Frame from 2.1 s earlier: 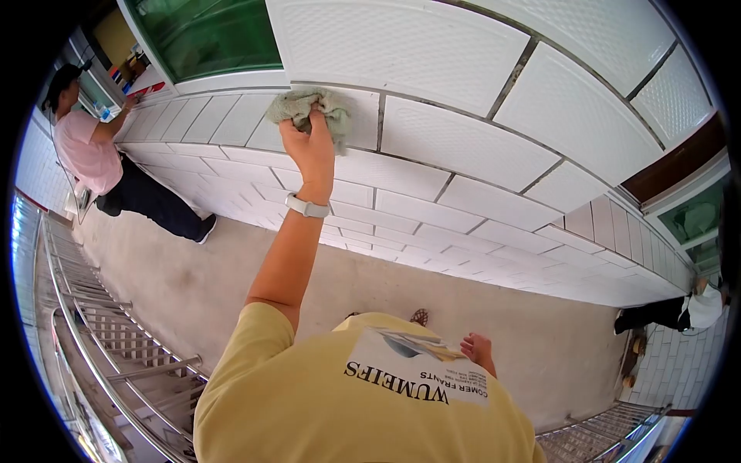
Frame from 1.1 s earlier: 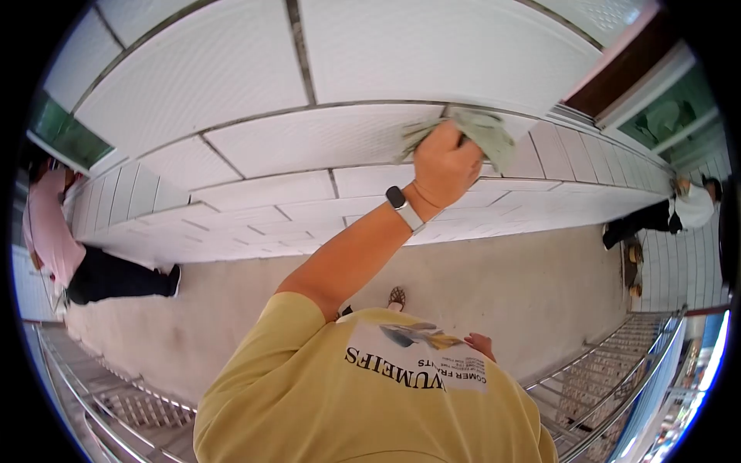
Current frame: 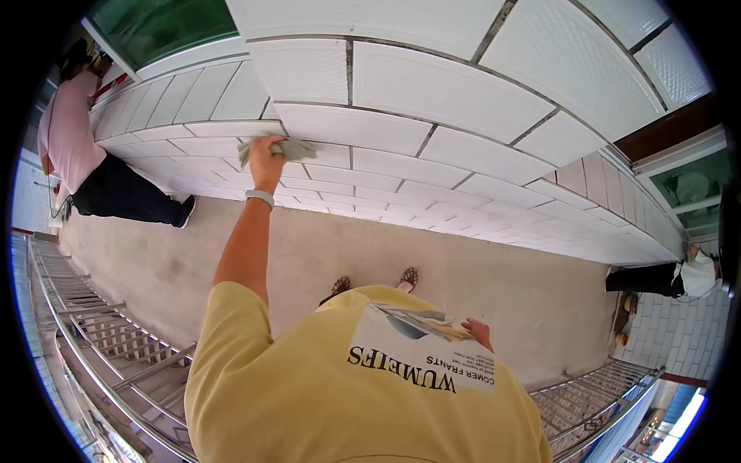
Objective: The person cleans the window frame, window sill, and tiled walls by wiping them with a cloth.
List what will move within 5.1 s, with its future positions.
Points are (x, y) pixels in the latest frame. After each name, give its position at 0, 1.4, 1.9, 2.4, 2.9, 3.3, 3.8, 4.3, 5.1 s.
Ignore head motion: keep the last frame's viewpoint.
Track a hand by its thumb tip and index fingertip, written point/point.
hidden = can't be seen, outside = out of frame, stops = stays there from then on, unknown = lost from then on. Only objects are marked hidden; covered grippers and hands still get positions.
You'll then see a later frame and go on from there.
gray-green cleaning cloth: (280, 149) (302, 145) (241, 142) (366, 166) (396, 243) (497, 218) (447, 182) (317, 158) (519, 197)
left hand: (281, 148)/(288, 136) (302, 152)/(299, 137) (255, 144)/(244, 136) (365, 175)/(364, 163) (335, 200)/(334, 176) (241, 100)/(215, 117) stops
right hand: (470, 314)/(468, 313) (465, 319)/(465, 314) (461, 317)/(458, 312) (452, 257)/(447, 252) (413, 238)/(404, 230) (511, 224)/(515, 208) (448, 175)/(447, 173) (347, 162)/(342, 155) (530, 187)/(528, 178)

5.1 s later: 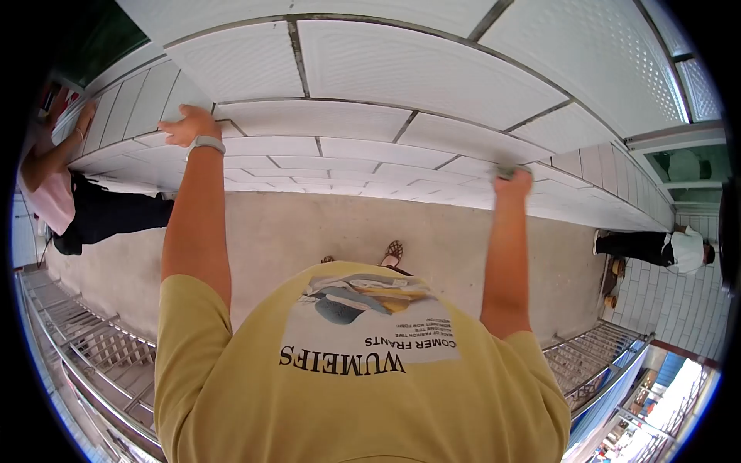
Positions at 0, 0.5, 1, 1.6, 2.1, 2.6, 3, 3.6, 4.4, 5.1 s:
gray-green cleaning cloth: (507, 172) (413, 168) (471, 275) (485, 274) (519, 277) (526, 198) (580, 199) (631, 216) (573, 193) (632, 215)
left hand: (183, 103)/(162, 122) (185, 103)/(164, 121) (176, 100)/(163, 116) (528, 198)/(535, 177) (563, 163)/(570, 159) (578, 178)/(583, 163) (580, 170)/(583, 153) (581, 165)/(578, 151) stops
right hand: (518, 162)/(516, 153) (427, 169)/(422, 162) (481, 280)/(477, 271) (494, 277)/(487, 268) (528, 279)/(523, 271) (534, 195)/(521, 189) (592, 199)/(584, 193) (635, 214)/(635, 212) (575, 198)/(568, 191) (640, 214)/(637, 212)

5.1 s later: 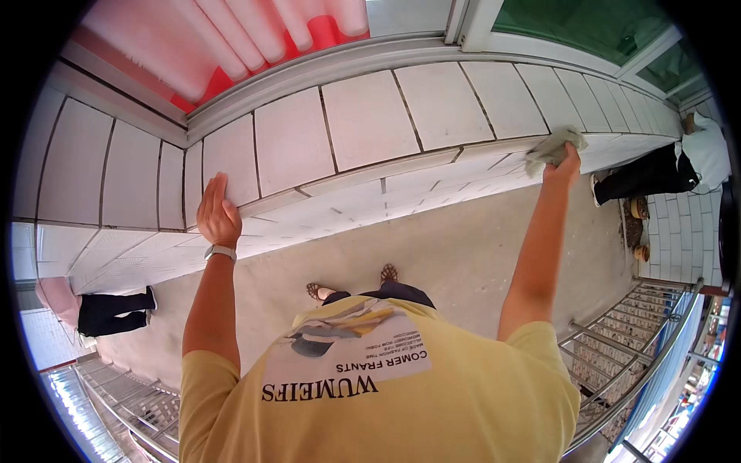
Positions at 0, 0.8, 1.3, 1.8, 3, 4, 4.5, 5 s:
gray-green cleaning cloth: (553, 149) (431, 184) (502, 204) (484, 176) (619, 146) (563, 164) (656, 151) (629, 136)
left hand: (224, 193)/(225, 173) (225, 196)/(224, 174) (227, 195)/(226, 174) (205, 183)/(210, 179) (462, 100)/(445, 91) (461, 104)/(443, 94) stops
right hand: (568, 138)/(564, 137) (446, 175)/(442, 172) (529, 204)/(519, 198) (500, 168)/(486, 158) (633, 142)/(623, 137) (573, 151)/(565, 146) (663, 151)/(664, 149) (617, 139)/(628, 128)

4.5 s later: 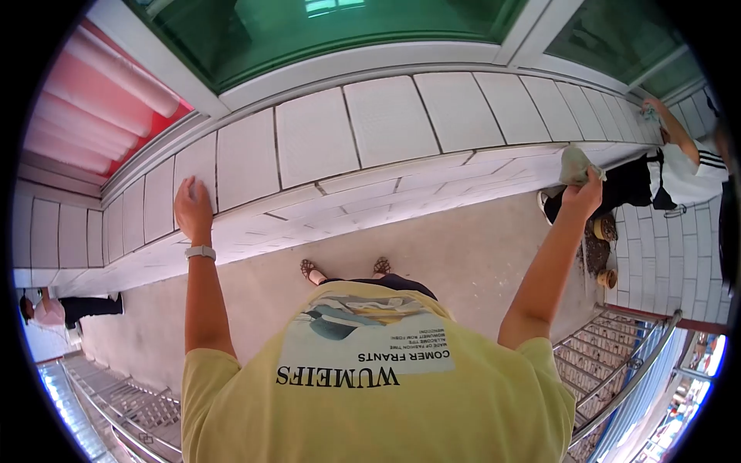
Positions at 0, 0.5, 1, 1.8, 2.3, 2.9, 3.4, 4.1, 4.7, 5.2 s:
gray-green cleaning cloth: (577, 167) (497, 151) (514, 151) (575, 139) (572, 140) (576, 138) (547, 142) (538, 141) (551, 137) (578, 138)
right hand: (590, 164)/(595, 161) (469, 160)/(497, 138) (499, 151)/(525, 144) (564, 141)/(583, 139) (560, 145)/(570, 143) (566, 133)/(572, 132) (537, 144)/(554, 140) (526, 140)/(546, 139) (541, 137)/(561, 138) (568, 139)/(585, 141)

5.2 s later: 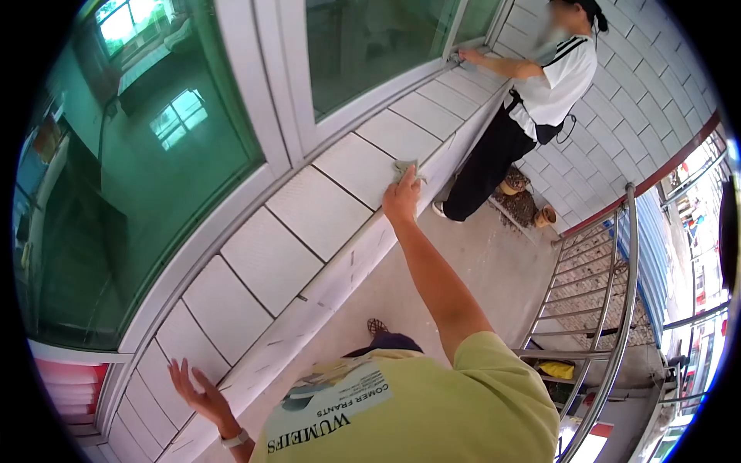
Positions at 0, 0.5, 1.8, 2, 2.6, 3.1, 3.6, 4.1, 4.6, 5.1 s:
gray-green cleaning cloth: (406, 171) (445, 135) (409, 197) (378, 234) (347, 271) (399, 209) (411, 188) (336, 278) (460, 162) (377, 204)
left hand: (193, 370)/(184, 360) (211, 332)/(194, 327) (211, 335)/(202, 327) stops
right hand: (395, 183)/(416, 167) (433, 140)/(448, 130) (408, 187)/(408, 182) (389, 212)/(378, 215) (358, 244)/(342, 247) (407, 184)/(399, 190) (417, 173)/(410, 171) (345, 250)/(330, 252) (466, 148)/(459, 145) (362, 233)/(360, 207)

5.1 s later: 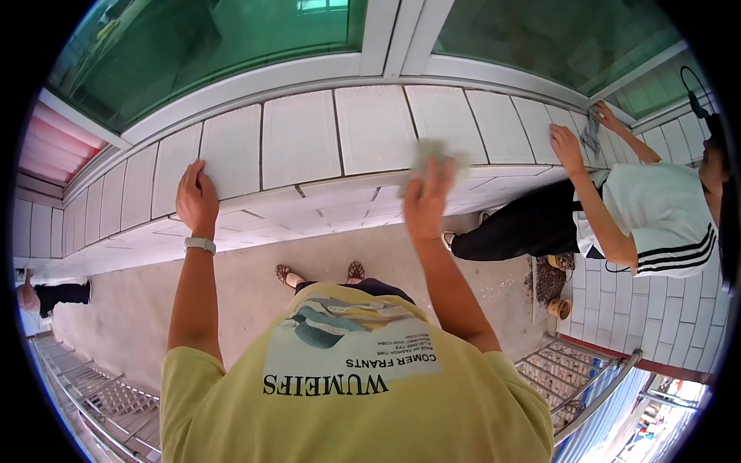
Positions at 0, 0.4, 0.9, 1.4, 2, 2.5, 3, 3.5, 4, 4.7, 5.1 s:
gray-green cleaning cloth: (432, 164) (315, 178) (467, 179) (495, 135) (311, 177) (492, 151) (510, 132) (423, 118) (357, 160) (464, 155) (462, 158)
left hand: (198, 174)/(200, 165) (197, 176)/(200, 165) (196, 178)/(198, 168) (191, 184)/(196, 176) (195, 183)/(202, 175) (198, 184)/(203, 174) (197, 187)/(203, 175) (196, 187)/(202, 175) (197, 186)/(203, 175) (196, 192)/(199, 180) (196, 193)/(197, 184)
right hand: (398, 179)/(414, 154) (306, 208)/(299, 180) (502, 176)/(504, 155) (482, 138)/(491, 124) (291, 207)/(275, 179) (480, 161)/(484, 139) (490, 120)/(500, 104) (384, 112)/(397, 87) (324, 189)/(318, 156) (446, 175)/(449, 149) (443, 165)/(448, 145)

